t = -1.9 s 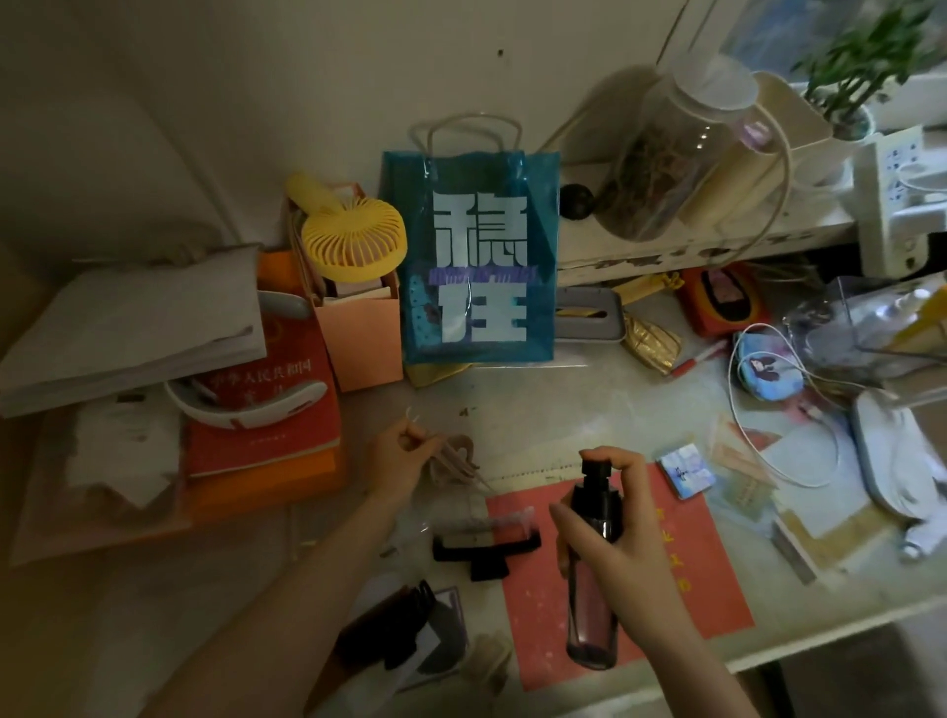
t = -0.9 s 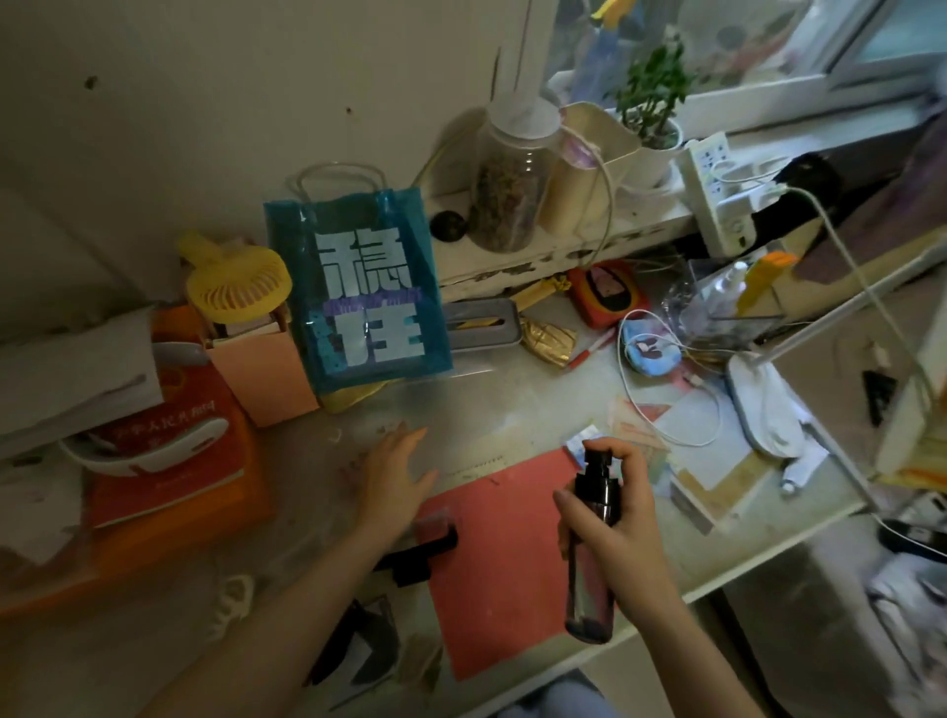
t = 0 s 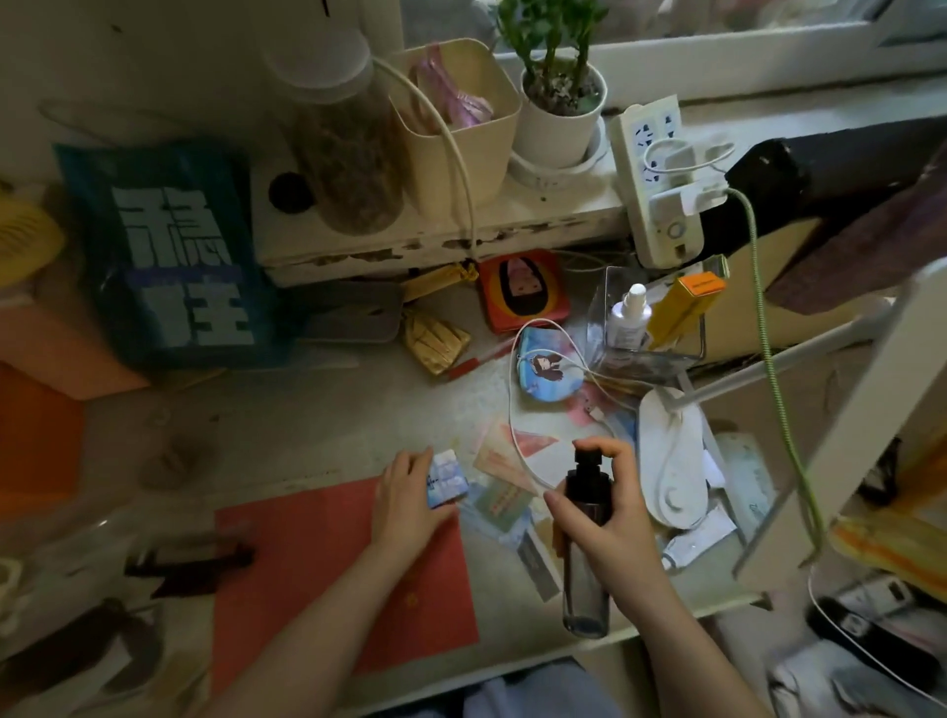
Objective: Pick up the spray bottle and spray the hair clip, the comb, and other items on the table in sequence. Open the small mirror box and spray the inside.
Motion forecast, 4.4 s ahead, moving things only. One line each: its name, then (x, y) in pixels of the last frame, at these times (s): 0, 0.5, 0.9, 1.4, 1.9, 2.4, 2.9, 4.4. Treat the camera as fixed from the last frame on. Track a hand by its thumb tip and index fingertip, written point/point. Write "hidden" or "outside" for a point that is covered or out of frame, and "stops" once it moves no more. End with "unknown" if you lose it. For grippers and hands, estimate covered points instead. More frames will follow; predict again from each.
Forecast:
clear spray bottle with black top: (586, 545) (577, 508) (520, 463) (470, 454) (469, 469) (464, 480) hidden (472, 489)
small blue folding mirror box: (445, 478) (430, 478) (385, 482) (346, 510) (357, 502) (347, 491) (381, 489) (400, 535)
left hand: (462, 504)/(430, 450) (450, 496)/(426, 470) (405, 503)/(381, 474) (366, 532)/(339, 495) (376, 527)/(350, 489) (370, 523)/(334, 463) (393, 510)/(383, 468) (407, 622)/(438, 469)
right hand: (548, 496)/(572, 449) (534, 473)/(563, 426) (510, 454)/(512, 416) (456, 462)/(458, 415) (458, 480)/(465, 438) (495, 500)/(516, 440) (364, 575)/(401, 424) (394, 547)/(376, 486)

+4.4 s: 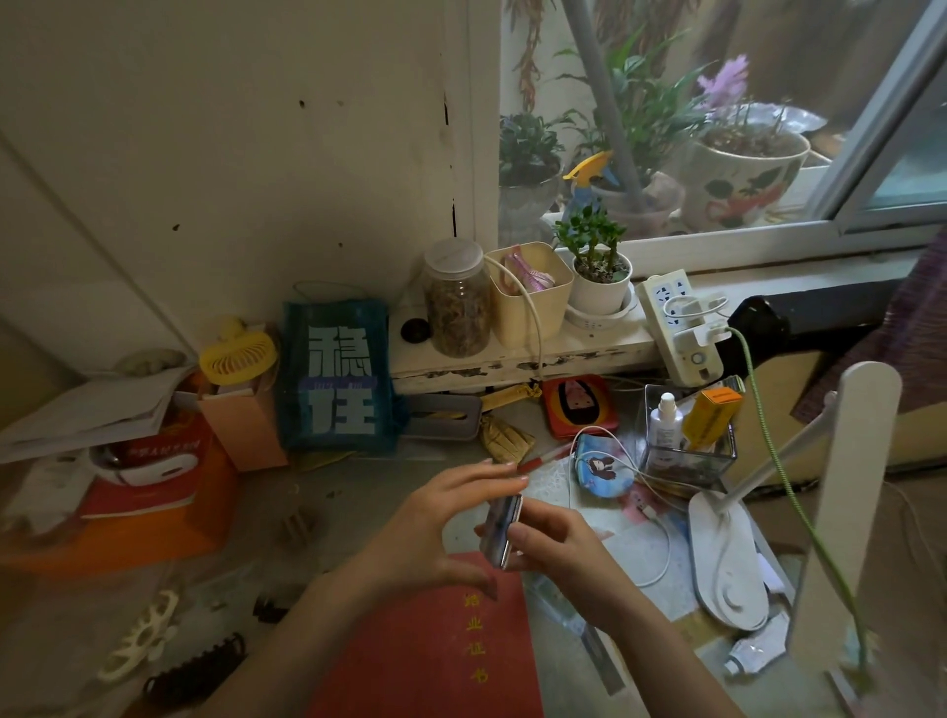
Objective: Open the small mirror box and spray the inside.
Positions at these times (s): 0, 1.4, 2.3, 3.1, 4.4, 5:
clear spray bottle with black top: (549, 502) (585, 501) (581, 542) hidden (538, 527) (584, 468)
small blue folding mirror box: (502, 529) (501, 497) (505, 530) (505, 521) (440, 526) (458, 448)
left hand: (507, 584)/(530, 472) (495, 536)/(495, 449) (472, 569)/(476, 486) (460, 563)/(463, 495) (424, 570)/(404, 511) (435, 490)/(423, 428)
right hand: (500, 528)/(482, 504) (508, 530)/(515, 460) (545, 561)/(540, 495) (551, 564)/(547, 496) (531, 535)/(533, 508) (579, 420)/(596, 365)

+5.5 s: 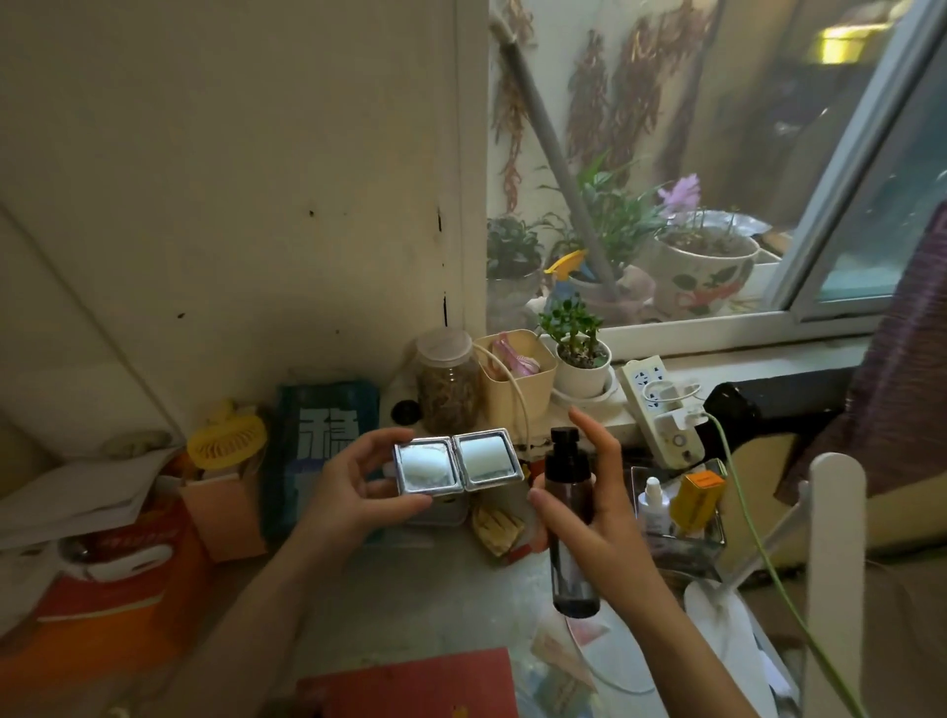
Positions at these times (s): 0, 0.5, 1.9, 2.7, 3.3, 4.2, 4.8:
clear spray bottle with black top: (571, 526) (530, 520) (584, 546) (543, 587) (534, 640) stops
small blue folding mirror box: (457, 463) (468, 463) (454, 487) (425, 561) (431, 593) (447, 612) outside
left hand: (432, 506)/(417, 437) (448, 505)/(437, 432) (427, 534)/(414, 462) (405, 612)/(391, 541) (422, 645)/(399, 569) (428, 667)/(412, 591) outside
right hand: (532, 495)/(566, 415) (486, 494)/(504, 440) (536, 529)/(590, 436) (534, 603)/(531, 561) (528, 649)/(529, 600) (528, 660)/(542, 571) outside/(427, 703)

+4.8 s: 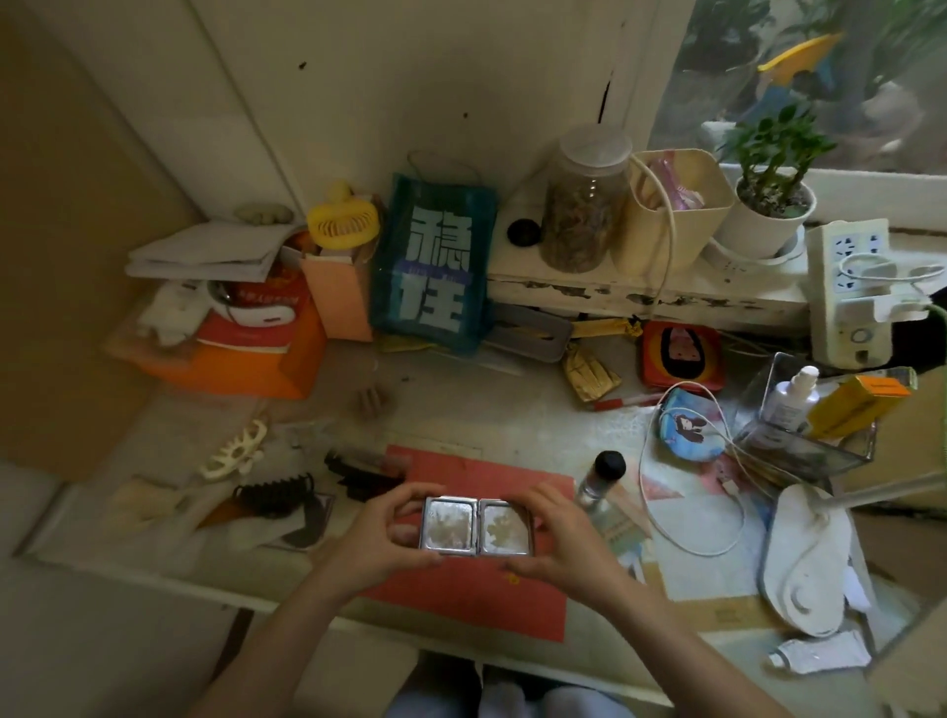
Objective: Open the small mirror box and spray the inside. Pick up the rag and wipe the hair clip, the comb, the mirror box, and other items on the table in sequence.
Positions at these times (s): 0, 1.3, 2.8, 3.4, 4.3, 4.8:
small blue folding mirror box: (476, 527) (351, 542) stops
beige rag: (144, 503) (144, 503) (144, 503) (137, 481) (142, 488) (167, 520)
left hand: (443, 566)/(443, 495) (322, 560)/(335, 511) (150, 529)/(141, 505) (114, 492)/(118, 493) (99, 456)/(100, 461) (123, 486)/(122, 487)
right hand: (498, 564)/(498, 495) (365, 575)/(386, 524) (239, 527)/(260, 481) (151, 520)/(183, 483) (135, 472)/(134, 471) (168, 505)/(169, 505)

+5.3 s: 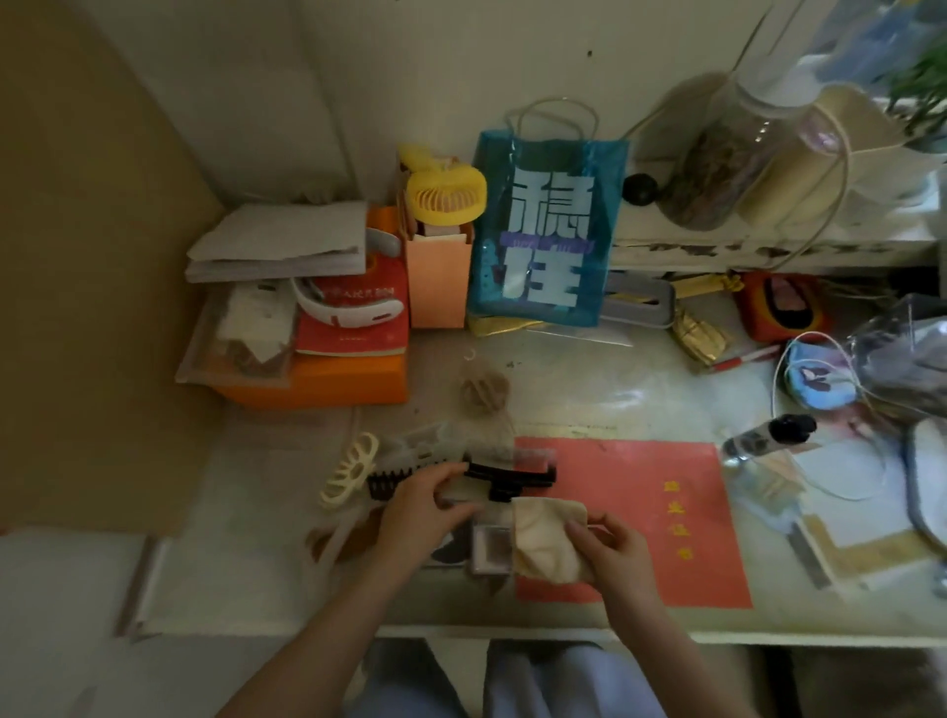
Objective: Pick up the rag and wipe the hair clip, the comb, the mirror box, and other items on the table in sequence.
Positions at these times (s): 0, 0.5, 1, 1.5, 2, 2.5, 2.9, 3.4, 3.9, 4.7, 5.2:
beige rag: (549, 539) (618, 516) (650, 465) (694, 431) (688, 382) (691, 432) (730, 451) (699, 327) (662, 429) (711, 414) (767, 351)
long black and clear clip: (509, 472) (509, 468) (555, 449) (595, 413) (622, 424) (626, 385) (633, 370) (669, 410) (644, 371) (660, 423) (694, 331)
left hand: (483, 501)/(469, 467) (510, 476)/(501, 494) (536, 455)/(532, 471) (581, 417)/(552, 406) (599, 419)/(577, 388) (602, 376)/(581, 356) (601, 362)/(589, 344) (638, 401)/(608, 354) (605, 362)/(576, 322) (645, 328)/(642, 323) (604, 281)/(601, 272)
right hand: (567, 525)/(566, 525) (636, 503)/(633, 500) (673, 449)/(662, 447) (731, 421)/(713, 415) (754, 351)/(673, 342) (729, 407)/(654, 397) (764, 429)/(699, 440) (738, 301)/(679, 288) (671, 423)/(637, 367) (693, 408)/(656, 377) (824, 324)/(746, 286)

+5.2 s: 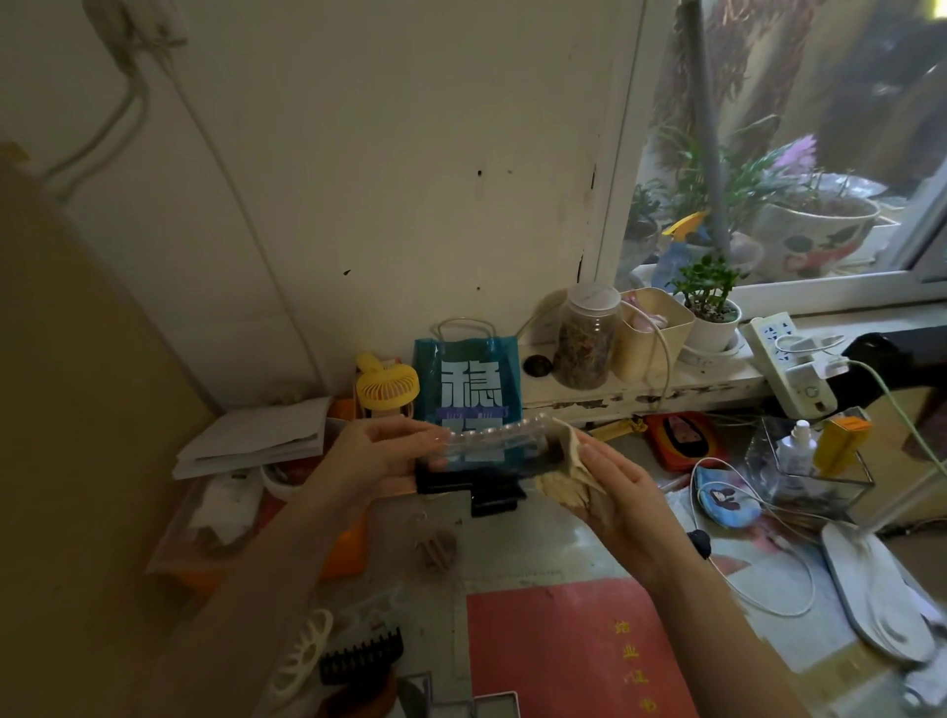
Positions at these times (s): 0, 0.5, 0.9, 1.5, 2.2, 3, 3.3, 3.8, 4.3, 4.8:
beige rag: (570, 472) (559, 483) (554, 502) (555, 553) (832, 644) (922, 613) (902, 615) (754, 636) (549, 701) (520, 716)
long black and clear clip: (488, 463) (506, 483) (475, 460) (505, 504) (684, 619) (777, 625) (769, 625) (784, 623) stops
left hand: (444, 440)/(451, 434) (466, 492)/(478, 465) (441, 486)/(443, 456) (482, 537)/(472, 499) (664, 626)/(662, 611) (772, 625)/(761, 622) (764, 637)/(740, 622) (618, 651)/(598, 637) (392, 665)/(368, 641) (378, 609)/(371, 603)
right hand: (578, 449)/(551, 431) (555, 456)/(530, 453) (563, 474)/(539, 474) (542, 527)/(540, 521) (821, 609)/(809, 603) (903, 588)/(886, 591) (884, 589)/(860, 594) (737, 620)/(728, 624) (522, 682)/(530, 688) (508, 696)/(504, 693)

